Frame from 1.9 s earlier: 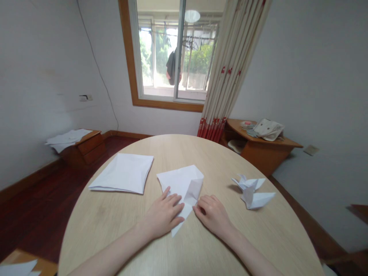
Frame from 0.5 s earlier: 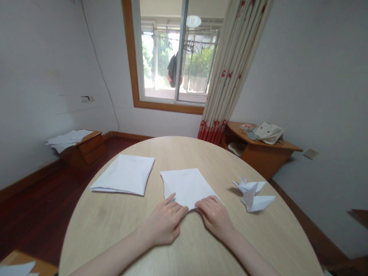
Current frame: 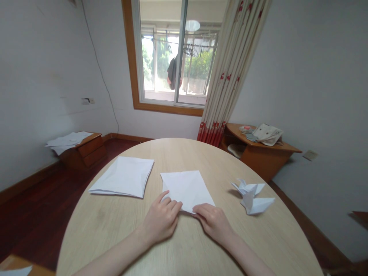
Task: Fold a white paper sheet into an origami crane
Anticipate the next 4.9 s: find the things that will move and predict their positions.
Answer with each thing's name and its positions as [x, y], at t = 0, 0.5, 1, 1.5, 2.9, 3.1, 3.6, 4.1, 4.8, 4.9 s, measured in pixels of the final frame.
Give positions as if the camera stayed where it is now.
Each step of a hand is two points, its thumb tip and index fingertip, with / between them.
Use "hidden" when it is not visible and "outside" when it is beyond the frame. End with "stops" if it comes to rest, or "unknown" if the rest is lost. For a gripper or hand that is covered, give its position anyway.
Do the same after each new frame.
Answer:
left hand: [175, 214]/[183, 207] [181, 207]/[185, 192] [183, 207]/[184, 191] [182, 210]/[182, 189] [179, 208]/[175, 181] [179, 208]/[174, 180] [176, 212]/[174, 179] stops
right hand: [196, 212]/[193, 215] [194, 210]/[189, 214] [192, 211]/[189, 215] [191, 214]/[189, 213] [191, 212]/[195, 217] [191, 211]/[194, 217] [192, 212]/[194, 217] [191, 213]/[190, 215] [189, 219]/[178, 221] [188, 219]/[179, 222]

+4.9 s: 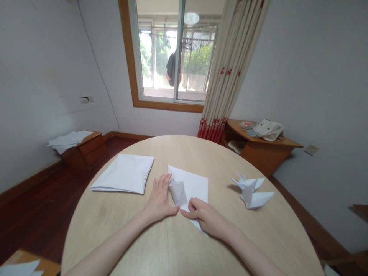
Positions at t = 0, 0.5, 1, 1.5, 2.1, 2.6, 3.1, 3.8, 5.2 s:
left hand: [176, 205]/[172, 175] [176, 205]/[173, 175] [176, 206]/[173, 176] [176, 206]/[173, 176] [176, 205]/[173, 176] [176, 206]/[173, 176] [176, 206]/[173, 176] [176, 204]/[173, 175] [184, 211]/[179, 212]
right hand: [188, 213]/[179, 217] [190, 213]/[180, 218] [187, 214]/[188, 216] [192, 220]/[192, 217] [196, 233]/[194, 216] [201, 239]/[194, 215] [201, 240]/[194, 213] [195, 215]/[190, 211] [190, 210]/[184, 198]

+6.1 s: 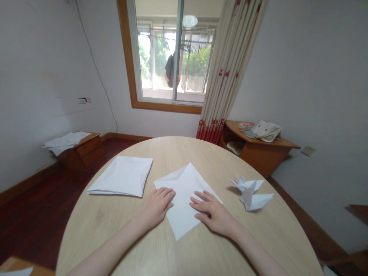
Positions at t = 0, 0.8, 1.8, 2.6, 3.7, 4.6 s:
white folded paper sheet: [185, 197] [188, 193] [189, 190] [188, 188] [186, 193] [182, 194]
left hand: [171, 203]/[177, 196] [186, 229]/[186, 205] [180, 212]/[183, 214] [182, 212]/[185, 215] [181, 222]/[187, 212] [185, 228]/[191, 210]
right hand: [195, 216]/[188, 204] [196, 227]/[188, 205] [204, 217]/[191, 208] [205, 199]/[202, 197] [193, 201]/[193, 200] [193, 200]/[195, 183]

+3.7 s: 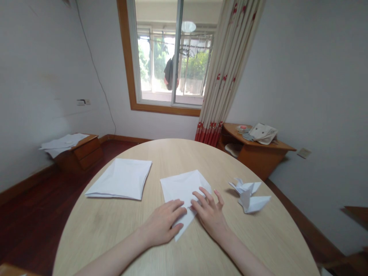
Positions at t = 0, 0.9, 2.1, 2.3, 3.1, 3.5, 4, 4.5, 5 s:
left hand: [180, 225]/[186, 214] [184, 231]/[189, 213] [183, 219]/[186, 211] [182, 220]/[186, 210] [179, 217]/[185, 210] [179, 217]/[186, 210] [179, 216]/[186, 210] [178, 214]/[184, 209] [182, 225]/[182, 204]
right hand: [192, 203]/[191, 203] [192, 202]/[194, 186] [197, 201]/[198, 189] [197, 201]/[201, 207] [195, 213]/[197, 221] [194, 227]/[195, 234] [194, 242]/[194, 248] [192, 241]/[196, 247] [193, 213]/[187, 209]

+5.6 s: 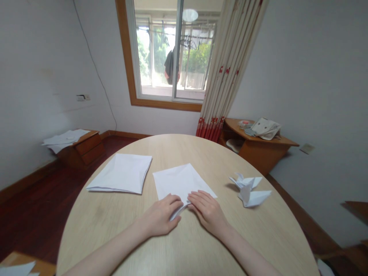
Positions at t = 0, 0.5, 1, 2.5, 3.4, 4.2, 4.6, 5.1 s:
left hand: [178, 217]/[184, 208] [169, 219]/[183, 207] [177, 203]/[179, 195] [176, 200]/[170, 177] [171, 203]/[170, 173] unknown
right hand: [191, 205]/[185, 200] [190, 207]/[186, 205] [192, 206]/[187, 205] [190, 209]/[187, 208] [188, 209]/[181, 207] [192, 212]/[174, 207] [187, 211]/[177, 210] [190, 215]/[192, 218]

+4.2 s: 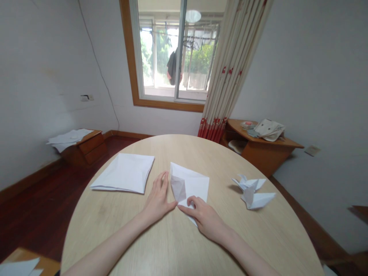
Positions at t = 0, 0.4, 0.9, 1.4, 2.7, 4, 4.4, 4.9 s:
white folded paper sheet: [190, 189] [190, 190] [190, 190] [190, 191] [191, 190] [182, 191] stops
right hand: [194, 213]/[177, 207] [190, 211]/[179, 210] [192, 216]/[195, 218] [193, 226]/[196, 219] [195, 216]/[194, 214] [200, 201]/[191, 194] stops

